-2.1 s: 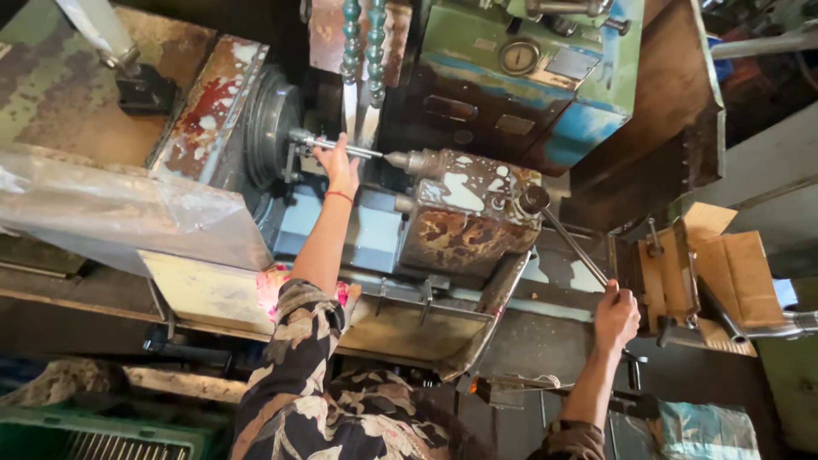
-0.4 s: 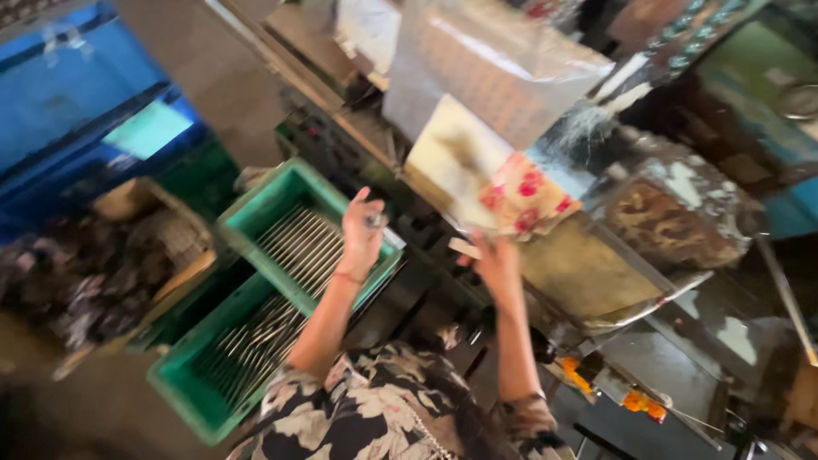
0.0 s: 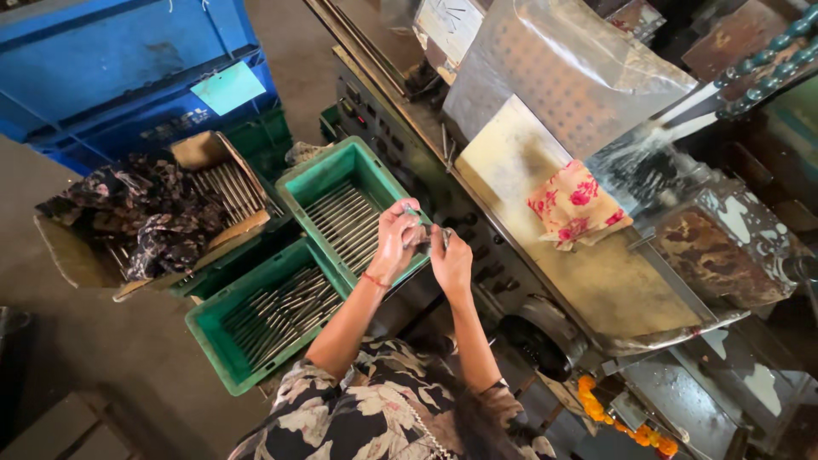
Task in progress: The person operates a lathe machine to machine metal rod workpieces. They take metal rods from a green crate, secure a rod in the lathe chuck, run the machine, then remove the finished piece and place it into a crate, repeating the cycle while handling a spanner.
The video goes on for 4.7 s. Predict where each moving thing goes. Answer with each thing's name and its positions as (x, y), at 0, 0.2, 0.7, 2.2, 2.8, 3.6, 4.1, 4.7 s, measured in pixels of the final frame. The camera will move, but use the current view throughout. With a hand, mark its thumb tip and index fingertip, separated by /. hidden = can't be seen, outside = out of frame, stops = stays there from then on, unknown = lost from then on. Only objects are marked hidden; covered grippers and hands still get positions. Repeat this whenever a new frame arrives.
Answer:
steel rod: (406, 217) (400, 235) (392, 246) (401, 216) (375, 240) (389, 239) hidden hidden
spanner-like metal lathe dog: (415, 217) (415, 237) (418, 250) (407, 215) (382, 242) (440, 197) (464, 267) (439, 266)
left hand: (414, 213)/(416, 205) (398, 208)/(399, 203) (399, 219)/(399, 215) (422, 211)/(417, 221) (400, 227)/(378, 239) (410, 233)/(396, 232) (259, 288)/(255, 283) (261, 285)/(262, 277)
right hand: (435, 227)/(438, 238) (441, 238)/(438, 242) (452, 246)/(450, 253) (504, 241)/(495, 248) (417, 228)/(407, 236) (457, 212)/(458, 208) (478, 276)/(480, 278) (455, 277)/(458, 275)

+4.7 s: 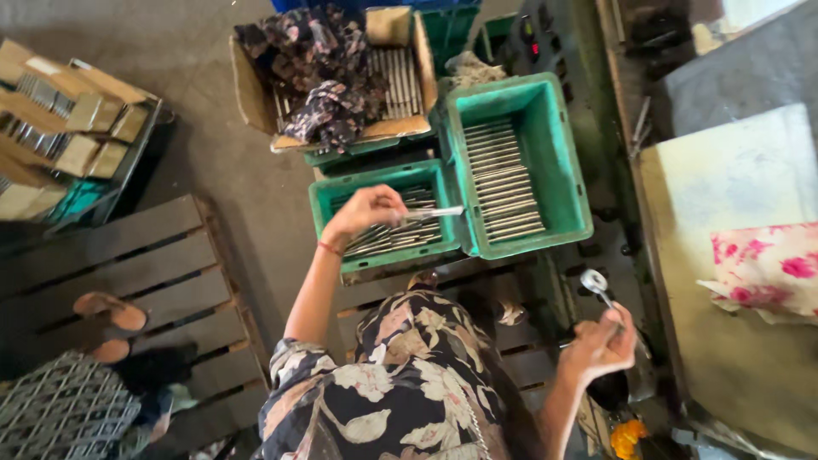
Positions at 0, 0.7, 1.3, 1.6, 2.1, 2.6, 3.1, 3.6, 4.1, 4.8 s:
steel rod: (424, 213) (565, 315) (631, 316) (602, 334) (630, 362) (644, 381) (682, 372) outside outside outside
spanner-like metal lathe dog: (598, 287) (610, 305) (624, 305) (631, 322) (661, 352) (689, 369) (716, 363) outside outside outside
left hand: (404, 215)/(405, 205) (597, 304)/(613, 290) (643, 338)/(635, 323) (653, 347)/(643, 335) (679, 380)/(671, 365) (714, 389)/(696, 377) (746, 378)/(726, 371) outside outside outside
right hand: (614, 310)/(614, 306) (624, 335)/(627, 328) (637, 345)/(621, 345) (636, 352)/(647, 347) (653, 399)/(651, 383) (679, 413)/(644, 404) (704, 399)/(670, 401) outside outside outside

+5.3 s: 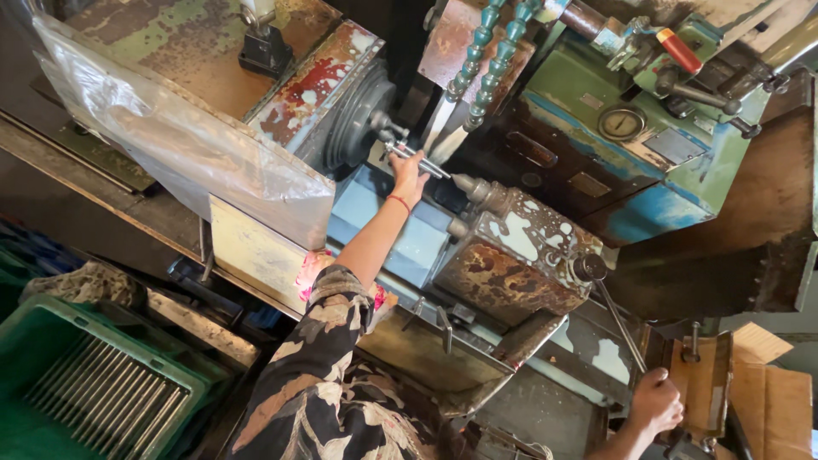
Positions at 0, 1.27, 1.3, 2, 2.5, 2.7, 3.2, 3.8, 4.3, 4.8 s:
steel rod: (415, 162) (189, 333) (178, 343) outside outside outside hidden hidden hidden hidden
steel rod: (419, 160) (356, 218) (356, 218) hidden hidden hidden hidden hidden hidden hidden
spanner-like metal lathe dog: (391, 149) (194, 331) (180, 343) outside outside outside outside outside outside outside
left hand: (425, 143)/(405, 134) (213, 336)/(195, 336) (199, 345)/(179, 342) outside outside outside outside outside outside outside
right hand: (667, 362)/(652, 382) (475, 452)/outside (454, 444)/(448, 453) outside outside outside outside outside outside outside

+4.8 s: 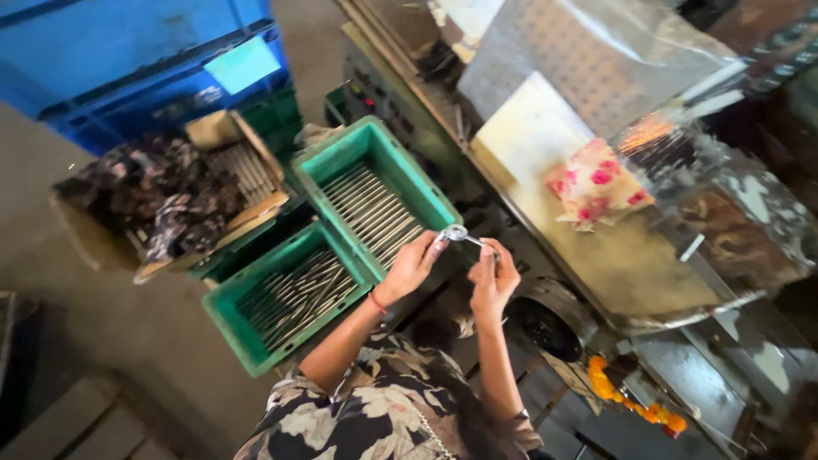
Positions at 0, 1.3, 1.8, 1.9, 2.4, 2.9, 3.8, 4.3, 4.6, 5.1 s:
steel rod: (432, 249) (453, 275) (482, 261) (485, 264) (476, 291) (468, 286) (382, 258) (533, 227) (669, 179) (730, 124)
spanner-like metal lathe dog: (460, 235) (483, 249) (492, 260) (495, 263) (514, 262) (502, 254) (382, 224) (560, 193) (701, 147) (733, 91)
left hand: (440, 245)/(441, 234) (500, 258)/(491, 256) (512, 272)/(502, 261) (516, 277)/(505, 265) (528, 267)/(520, 264) (523, 262)/(508, 262) (379, 216)/(373, 237) (573, 203)/(568, 202) (714, 151)/(703, 154) (762, 86)/(749, 90)
right hand: (487, 249)/(484, 242) (502, 271)/(509, 266) (508, 287)/(517, 278) (510, 292)/(517, 282) (519, 304)/(509, 308) (523, 285)/(502, 304) (515, 317)/(514, 331) (667, 264)/(663, 277) outside outside

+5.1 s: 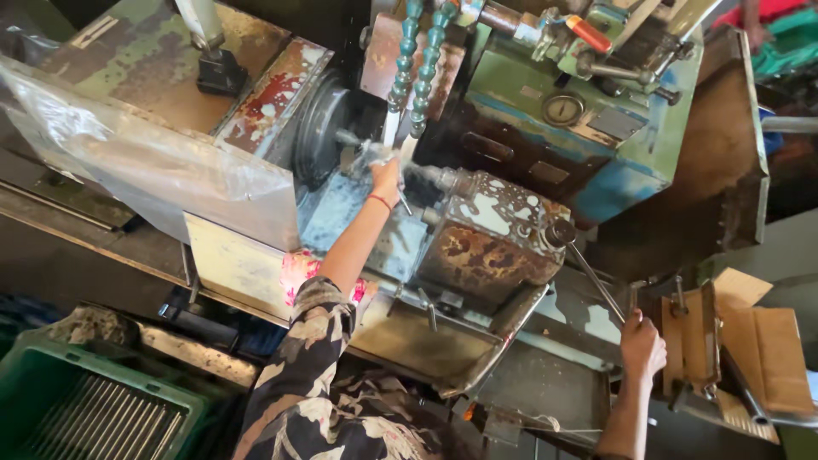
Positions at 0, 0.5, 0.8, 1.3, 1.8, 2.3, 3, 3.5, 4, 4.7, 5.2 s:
tailstock lever: (601, 287) (601, 288) (601, 287) (602, 285) (602, 281) (603, 282) (603, 293) (605, 304) stops
steel rod: hidden hidden (389, 151) (393, 164) (413, 151) (379, 153) (380, 154) (361, 175) (180, 359) outside outside
steel rod: (397, 188) (395, 190) (395, 188) (399, 185) (410, 156) (390, 156) (391, 155) (394, 160) (394, 160) hidden hidden
spanner-like metal lathe dog: hidden hidden (364, 144) (375, 144) (391, 131) (359, 144) (358, 146) (357, 155) (187, 356) outside outside
spanner-like metal lathe dog: (380, 157) (382, 155) (378, 157) (383, 152) (386, 130) (365, 138) (364, 140) hidden hidden hidden hidden
left hand: (399, 144)/(394, 149) (397, 139)/(396, 145) (393, 140)/(389, 141) (400, 141)/(392, 137) (417, 137)/(398, 127) (393, 138)/(374, 135) (387, 133)/(375, 135) (380, 163)/(369, 175) (202, 356)/(178, 353) outside outside
right hand: (635, 301)/(634, 318) (639, 299)/(635, 321) (640, 300)/(634, 321) (639, 298)/(635, 319) (646, 295)/(635, 320) (644, 296)/(636, 317) (621, 328)/(645, 326) (499, 416)/(487, 416) (440, 399)/(438, 397) outside outside

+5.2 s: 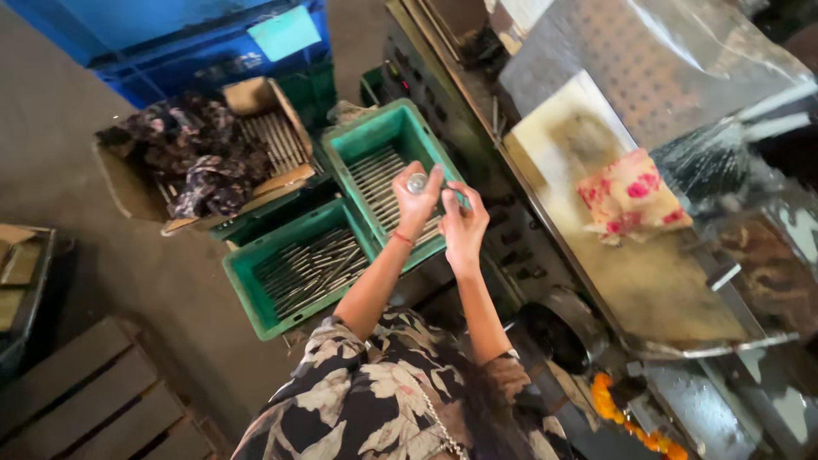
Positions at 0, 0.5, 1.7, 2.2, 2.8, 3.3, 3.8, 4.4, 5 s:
steel rod: (417, 184) (432, 207) hidden hidden hidden hidden hidden hidden hidden
steel rod: hidden hidden hidden (400, 223) (469, 261) (486, 246) (498, 277) (469, 312) (456, 311)
spanner-like metal lathe dog: (424, 185) (484, 159) (497, 256) (476, 238) (493, 243) (495, 245) (509, 275) (513, 294) (499, 287)
left hand: (439, 168)/(424, 190) (453, 199)/(440, 199) (312, 260)/(316, 254) (416, 227)/(409, 228) (491, 251)/(496, 234) (509, 264)/(504, 253) (529, 291)/(521, 280) (523, 302)/(518, 300) (510, 292)/(500, 293)
right hand: (447, 195)/(449, 188) (497, 181)/(500, 175) (508, 270)/(513, 265) (492, 254)/(495, 246) (512, 269)/(511, 260) (518, 273)/(511, 278) (525, 303)/(535, 294) (508, 336)/(495, 334) (507, 312)/(495, 327)

